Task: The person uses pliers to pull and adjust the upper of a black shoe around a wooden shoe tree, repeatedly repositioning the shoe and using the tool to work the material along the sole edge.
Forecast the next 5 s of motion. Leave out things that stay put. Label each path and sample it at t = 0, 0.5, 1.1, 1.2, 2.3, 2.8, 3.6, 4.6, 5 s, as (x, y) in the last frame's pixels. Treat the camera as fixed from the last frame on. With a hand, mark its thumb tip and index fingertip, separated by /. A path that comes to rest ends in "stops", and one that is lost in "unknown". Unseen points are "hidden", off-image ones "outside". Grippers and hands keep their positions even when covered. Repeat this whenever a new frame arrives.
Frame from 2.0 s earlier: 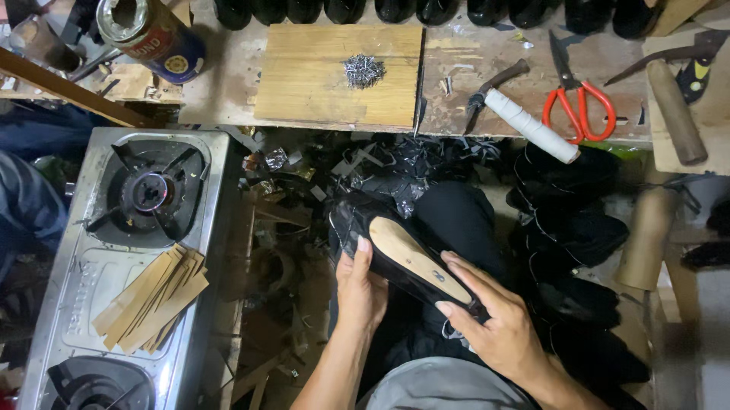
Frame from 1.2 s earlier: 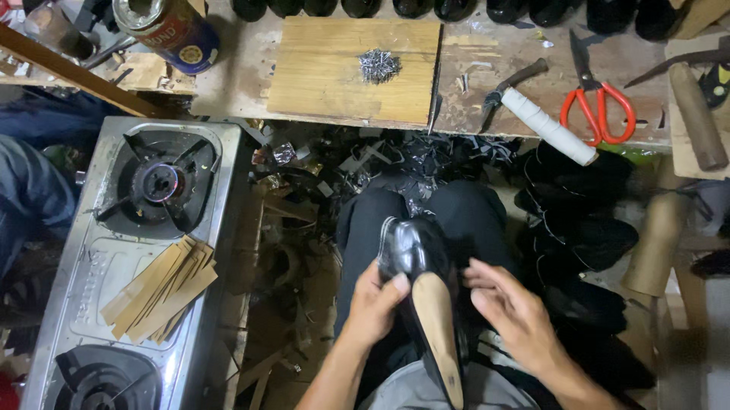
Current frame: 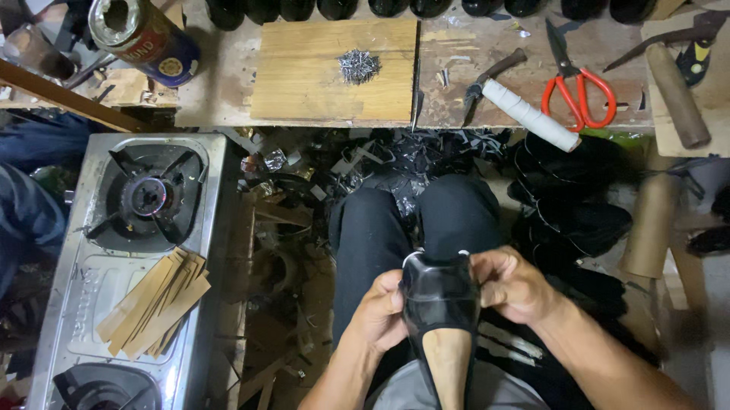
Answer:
black shoe on wooden last: (443, 325) (454, 288) (416, 233) (416, 235) (431, 240) (420, 241) (417, 235) (419, 209) (419, 204)
pliers with white-wrapped handles: (505, 343) (505, 343) (483, 285) (479, 265) (486, 238) (478, 244) (497, 232) (431, 271) (413, 270)
left hand: (398, 294)/(422, 283) (431, 300)/(436, 273) (449, 257)/(438, 226) (449, 257)/(440, 228) (465, 262)/(461, 237) (455, 259)/(449, 234) (449, 255)/(441, 233) (381, 242)/(372, 218) (390, 255)/(383, 233)
right hand: (485, 298)/(478, 291) (469, 275)/(460, 261) (484, 307)/(479, 284) (488, 287)/(481, 273) (493, 253)/(501, 251) (484, 239)/(489, 247) (483, 232)/(473, 235) (428, 279)/(421, 280) (424, 276)/(413, 264)

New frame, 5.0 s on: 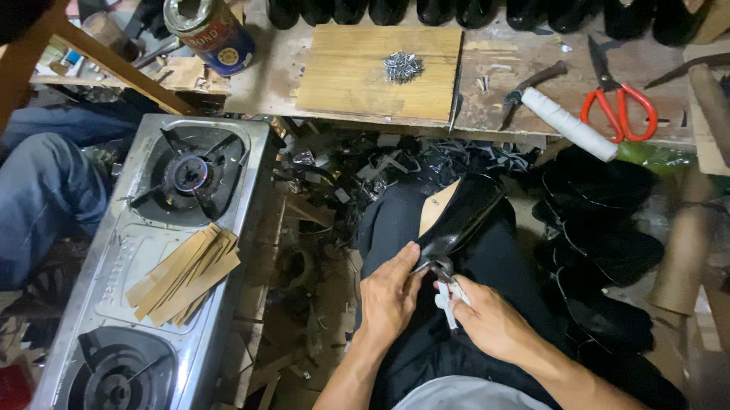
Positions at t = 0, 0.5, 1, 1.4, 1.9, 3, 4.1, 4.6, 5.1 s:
black shoe on wooden last: (454, 222) (461, 232) (451, 228) (451, 224) (448, 222) (448, 220) (432, 258) (430, 283) (442, 289)
pliers with white-wrapped handles: (448, 290) (453, 293) (444, 285) (449, 290) (444, 267) (440, 265) (498, 321) (525, 295) (497, 286)
left hand: (420, 272)/(415, 249) (422, 281)/(421, 258) (413, 274)/(415, 244) (421, 264)/(418, 238) (411, 253)/(412, 233) (407, 256)/(404, 224) (384, 242)/(397, 227) (362, 261)/(378, 223) (446, 271)/(427, 233)
right hand: (454, 298)/(442, 285) (456, 309)/(454, 281) (451, 301)/(451, 269) (451, 295)/(441, 288) (441, 275)/(441, 256) (435, 272)/(447, 275) (478, 311)/(493, 282) (495, 309)/(493, 286) (493, 300)/(487, 295)

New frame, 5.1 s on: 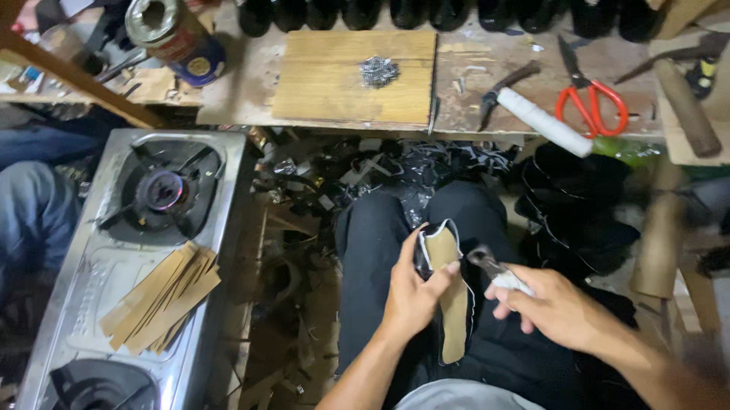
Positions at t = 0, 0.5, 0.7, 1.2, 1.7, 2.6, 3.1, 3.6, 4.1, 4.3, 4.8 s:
black shoe on wooden last: (447, 285) (487, 289) (486, 295) (488, 302) (487, 304) (490, 306) (494, 311) (504, 315) (494, 319) (499, 322) (490, 320)
pliers with white-wrapped handles: (502, 277) (515, 257) (511, 260) (537, 289) (519, 270) (524, 283) (530, 284) (546, 292) (540, 298) (539, 301) (534, 306)
left hand: (450, 266)/(427, 227) (503, 273)/(479, 225) (503, 277)/(481, 227) (492, 267)/(487, 232) (490, 261)/(491, 227) (496, 260)/(495, 235) (497, 266)/(500, 242) (514, 275)/(510, 249) (504, 276)/(500, 250) (508, 281)/(506, 253) (495, 282)/(492, 256)
right hand: (500, 292)/(492, 287) (548, 277)/(512, 244) (542, 284)/(511, 245) (530, 296)/(520, 290) (535, 288)/(515, 247) (529, 301)/(520, 258) (533, 298)/(526, 260) (555, 309)/(538, 270) (540, 310)/(528, 276) (546, 317)/(537, 285) (525, 319)/(521, 303)

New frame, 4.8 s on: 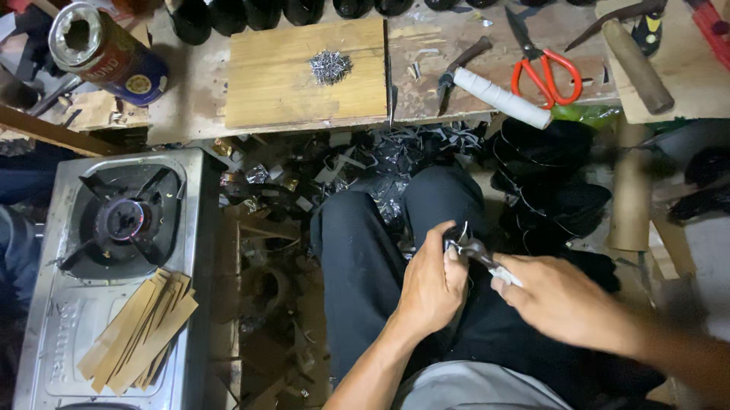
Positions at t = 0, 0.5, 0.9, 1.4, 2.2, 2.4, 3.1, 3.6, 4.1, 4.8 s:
black shoe on wooden last: (454, 289) (451, 294) (443, 298) (423, 302) (435, 283) (433, 276) (438, 283) (440, 285) (440, 279) (441, 278)
pliers with white-wrapped handles: (495, 268) (490, 274) (474, 287) (447, 305) (494, 348) stops
hammer with white-wrapped handle: (492, 93) (492, 93) (492, 93) (492, 93) (492, 93) (484, 88) (466, 239) (466, 244) (509, 254) (511, 270)
left hand: (454, 250)/(450, 224) (453, 269)/(448, 228) (435, 272)/(439, 230) (407, 283)/(412, 248) (409, 227)/(427, 221) (407, 209)/(430, 207) (385, 205)/(432, 203) (378, 204)/(434, 199) stops
right hand: (489, 283)/(485, 267) (491, 289)/(489, 278) (473, 296)/(473, 285) (448, 314)/(443, 285) (482, 169)/(490, 147) (478, 107)/(481, 68) (459, 255)/(459, 229) (462, 261)/(449, 224) (479, 276)/(480, 267) (484, 284)/(486, 265)

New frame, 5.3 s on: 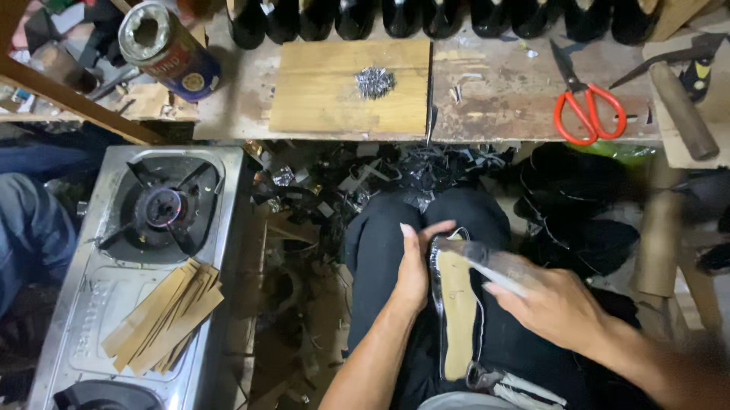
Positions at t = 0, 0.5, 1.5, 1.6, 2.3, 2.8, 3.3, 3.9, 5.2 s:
black shoe on wooden last: (457, 307) (461, 313) (448, 305) (447, 308) (465, 322) (498, 335) (507, 331) (475, 298) (457, 281)
pliers with white-wrapped handles: (513, 388) (513, 388) (574, 364) (561, 358) (540, 319) (569, 337) (567, 324) (542, 311) (503, 293)
hammer with white-wrapped handle: (495, 271) (527, 120) (536, 133) stops
left hand: (405, 225)/(455, 224) (465, 258)/(450, 241) (435, 264)/(434, 246) (436, 265)/(434, 248) (467, 300)/(458, 262) (505, 323)/(495, 279) (515, 329)/(506, 285) (489, 299)/(477, 258) (464, 289)/(450, 248)
right hand: (494, 302)/(496, 278) (529, 142)/(534, 108) (575, 336)/(508, 310) (541, 360)/(492, 316) (536, 341)/(518, 328) (566, 346)/(555, 338) (566, 332)/(530, 295) (539, 322)/(515, 268) (525, 293)/(477, 257)

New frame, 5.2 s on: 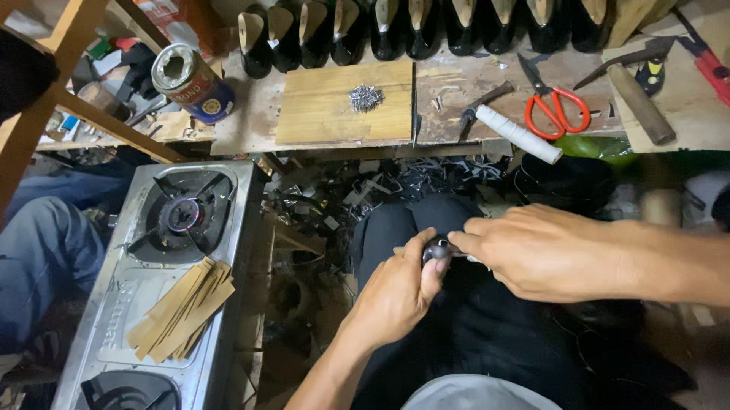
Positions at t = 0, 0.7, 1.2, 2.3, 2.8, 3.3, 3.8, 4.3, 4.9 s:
black shoe on wooden last: (435, 260) (416, 259) (423, 268) (419, 266) (421, 277) (427, 272) (411, 273) (423, 284) (417, 285)
pliers with white-wrapped handles: (461, 252) (449, 268) (444, 260) (443, 262) (452, 281) (453, 274) (434, 282) (453, 289) (443, 292)
left hand: (440, 264)/(429, 231) (401, 246)/(410, 231) (422, 269)/(416, 235) (412, 266)/(413, 238) (419, 272)/(414, 241) (426, 275)/(419, 239) (404, 263)/(410, 239) (422, 284)/(413, 249) (409, 277)/(408, 249)
right hand: (494, 265)/(451, 237) (448, 288)/(445, 269) (493, 273)/(448, 240) (461, 277)/(437, 238) (465, 301)/(438, 269) (481, 294)/(441, 251) (444, 296)/(430, 254) (479, 307)/(446, 270) (464, 313)/(440, 267)

